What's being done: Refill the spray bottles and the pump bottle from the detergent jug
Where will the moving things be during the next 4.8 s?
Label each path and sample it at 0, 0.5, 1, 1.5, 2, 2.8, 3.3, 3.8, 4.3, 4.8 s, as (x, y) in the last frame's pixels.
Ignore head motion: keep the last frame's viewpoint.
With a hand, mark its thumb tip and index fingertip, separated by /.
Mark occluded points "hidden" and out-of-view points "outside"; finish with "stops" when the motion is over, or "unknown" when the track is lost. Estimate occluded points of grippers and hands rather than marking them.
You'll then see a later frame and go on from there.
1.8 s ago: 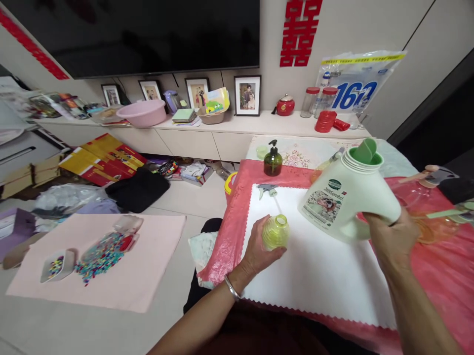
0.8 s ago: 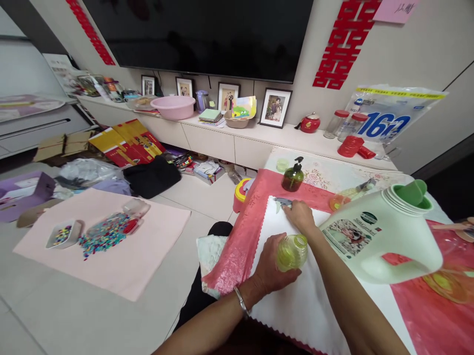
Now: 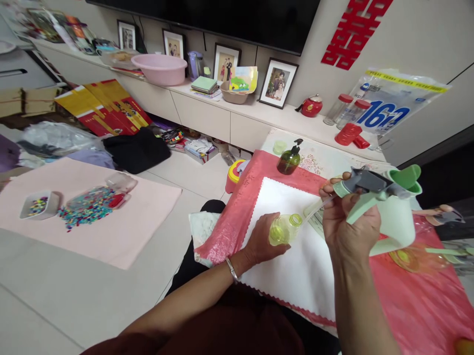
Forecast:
yellow ribbed spray bottle: (284, 230) (284, 231) (284, 232) (283, 231) (283, 236) stops
grey and green trigger spray head: (365, 184) (340, 196) (307, 222) (302, 223) (296, 225) (293, 220) (293, 220) (296, 218) stops
left hand: (290, 249)/(280, 214) (290, 251)/(281, 215) (291, 248)/(281, 215) (288, 235)/(289, 213) (290, 223)/(295, 219) (292, 224)/(288, 220) (294, 226)/(291, 219) (291, 222)/(290, 221) stops
right hand: (345, 188)/(346, 186) (322, 199)/(329, 189) (299, 226)/(300, 212) (298, 227)/(296, 215) (292, 229)/(292, 219) (297, 229)/(291, 219) (292, 230)/(289, 219) (291, 231)/(291, 217) (289, 232)/(294, 218) (286, 230)/(292, 221)

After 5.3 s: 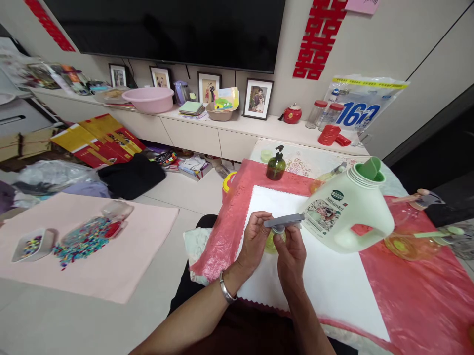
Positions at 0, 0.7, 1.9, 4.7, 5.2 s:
yellow ribbed spray bottle: (273, 242) (273, 241) (270, 241) hidden (423, 277)
grey and green trigger spray head: (339, 169) (339, 169) (339, 169) (336, 167) (332, 159)
left hand: (272, 221)/(271, 217) (276, 231)/(274, 223) (276, 254)/(268, 225) (323, 192)/(317, 165) (328, 188)/(322, 172)

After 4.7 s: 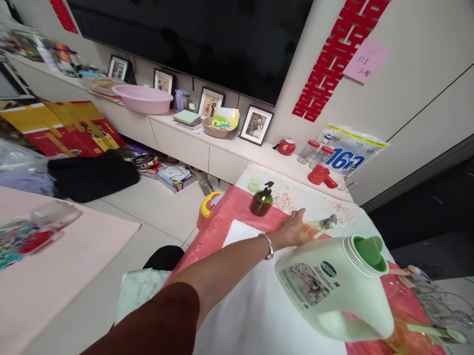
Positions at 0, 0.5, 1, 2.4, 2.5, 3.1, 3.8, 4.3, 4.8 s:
yellow ribbed spray bottle: (309, 231) (310, 222) (254, 279) (249, 317) (248, 321) (246, 319) (242, 331) (239, 331) (244, 339)
grey and green trigger spray head: (327, 223) (323, 211) (268, 256) (272, 337) (272, 317) (265, 302) (253, 300) (292, 270) (244, 247)
left hand: (310, 245)/(305, 210) (315, 240)/(310, 218) (262, 297)/(255, 252) (263, 332)/(263, 285) (264, 334)/(260, 281) (264, 332)/(258, 277) outside/(255, 280) outside/(251, 287) outside/(256, 293)

